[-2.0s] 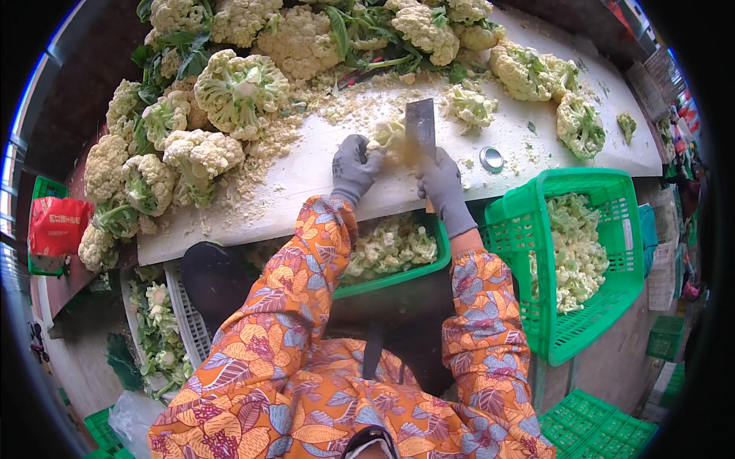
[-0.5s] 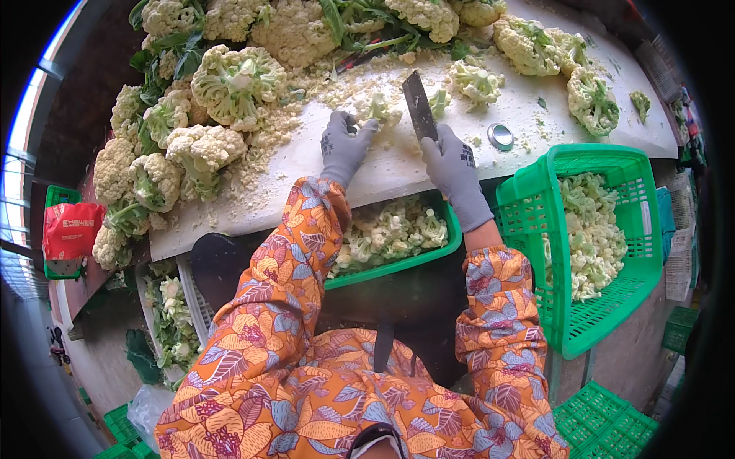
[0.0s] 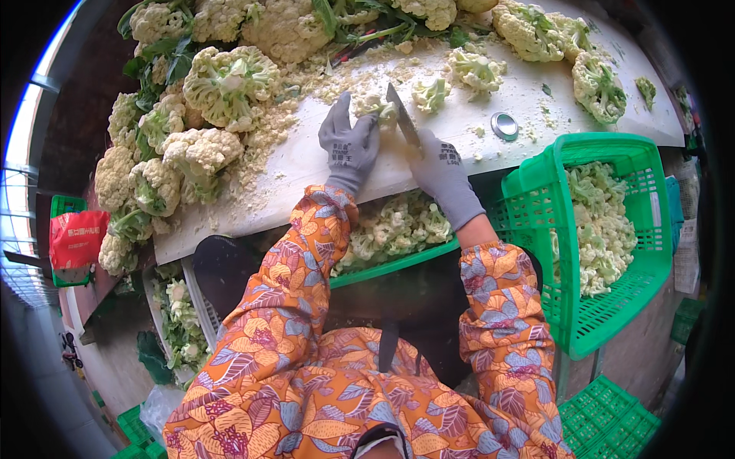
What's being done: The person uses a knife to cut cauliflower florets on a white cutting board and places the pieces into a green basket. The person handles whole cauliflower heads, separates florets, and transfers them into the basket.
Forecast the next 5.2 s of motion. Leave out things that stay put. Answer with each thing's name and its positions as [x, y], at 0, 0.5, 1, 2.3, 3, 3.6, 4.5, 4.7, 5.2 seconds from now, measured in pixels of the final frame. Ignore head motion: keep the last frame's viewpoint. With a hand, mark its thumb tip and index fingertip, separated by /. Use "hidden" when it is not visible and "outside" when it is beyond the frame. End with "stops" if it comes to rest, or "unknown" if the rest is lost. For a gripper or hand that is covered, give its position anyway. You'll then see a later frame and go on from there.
cleaver with wooden handle: [409, 126] [410, 127] [416, 128] [409, 114] [458, 110] [478, 97] [482, 76] [439, 100] [464, 94]
small cauliflower chunk: [374, 109] [379, 111] [372, 117] [367, 120] [357, 105] hidden hidden hidden hidden
cauliflower floret: [431, 94] [431, 94] [431, 94] [431, 94] [429, 89] [401, 118] hidden hidden hidden
large cauliflower chunk: [475, 71] [475, 71] [475, 71] [475, 71] [475, 71] [475, 71] [420, 94] [414, 96] [420, 92]
left hand: [373, 125]/[370, 122] [376, 134]/[372, 123] [340, 126]/[341, 119] [359, 124]/[344, 114] [430, 101]/[413, 85] [385, 91]/[379, 67] [410, 96]/[398, 80] [408, 98]/[398, 77] [415, 94]/[413, 82]
right hand: [411, 147]/[417, 142] [414, 146]/[421, 143] [419, 147]/[423, 143] [410, 127]/[406, 129] [461, 124]/[469, 125] [474, 117]/[481, 115] [469, 94]/[474, 97] [438, 122]/[444, 119] [464, 108]/[464, 111]

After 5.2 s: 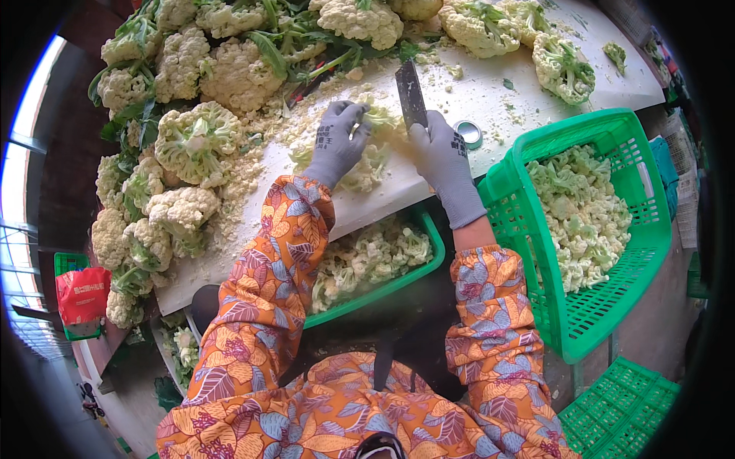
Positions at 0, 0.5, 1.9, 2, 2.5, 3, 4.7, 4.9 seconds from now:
cleaver with wooden handle: [416, 112] [389, 105] [424, 114] [418, 122] [418, 111] [450, 101] stops
large cauliflower chunk: [374, 118] [369, 117] [382, 131] [392, 131] hidden hidden hidden hidden
large handful of cut florets: hidden hidden hidden hidden [385, 140] [385, 140] [613, 203] [587, 211]
left hand: [369, 122]/[365, 110] [351, 117]/[345, 118] [356, 121]/[345, 106] [375, 136]/[367, 125] [382, 95]/[376, 84] [324, 145]/[308, 113] [601, 204]/[625, 145] [577, 202]/[578, 124]
right hand: [417, 127]/[419, 129] [391, 131]/[397, 121] [422, 126]/[422, 131] [413, 142]/[417, 141] [418, 122]/[421, 125] [438, 120]/[444, 119] [624, 204]/[629, 165] [614, 228]/[625, 205]

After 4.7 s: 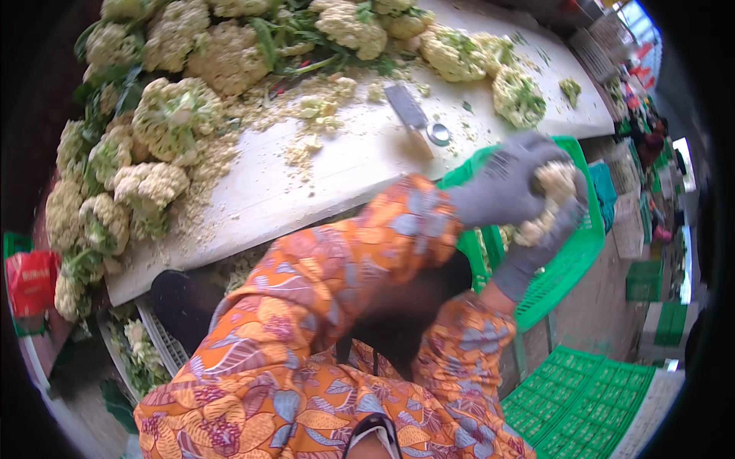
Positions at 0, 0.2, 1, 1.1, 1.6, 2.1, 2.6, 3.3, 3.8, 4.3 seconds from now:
large handful of cut florets: [548, 201] [526, 208] hidden hidden hidden hidden hidden hidden hidden hidden
small handful of cut florets: [320, 115] [320, 115] [320, 115] [320, 115] [320, 115] [307, 123] [347, 103] hidden hidden hidden
handful of cauliflower crumbs: hidden hidden hidden hidden hidden hidden hidden [308, 130] [276, 117] [222, 166]
left hand: [539, 201]/[561, 158] [517, 200]/[523, 141] [271, 157]/[257, 135] [274, 156]/[261, 133] [271, 156]/[257, 135] [308, 139]/[292, 106] [336, 94]/[335, 94] [343, 219]/[344, 187] [347, 104]/[336, 89] [247, 209]/[213, 190]
right hand: [558, 201]/[563, 174] [548, 225]/[558, 207] [405, 79]/[411, 72] [417, 80]/[422, 72] [392, 68]/[395, 67] [327, 126]/[348, 106] [346, 109]/[356, 95] [403, 173]/[412, 148] [397, 164]/[403, 143] [280, 185]/[290, 142]

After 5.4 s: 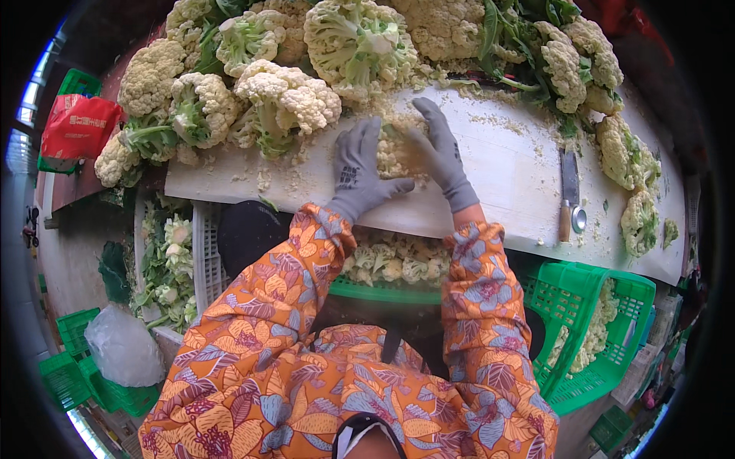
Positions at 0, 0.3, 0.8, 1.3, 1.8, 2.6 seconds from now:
handful of cauliflower crumbs: [396, 151] [401, 120] [449, 133] [147, 294] hidden hidden
left hand: [406, 179]/[374, 116] [399, 140]/[384, 109] [451, 106]/[452, 98] [137, 291]/[138, 278] [192, 211]/[182, 203] [224, 176]/[237, 150]
right hand: [408, 131]/[415, 103] [405, 132]/[422, 109] [477, 114]/[460, 93] [134, 296]/[123, 260] [400, 214]/[446, 186] [434, 114]/[435, 99]

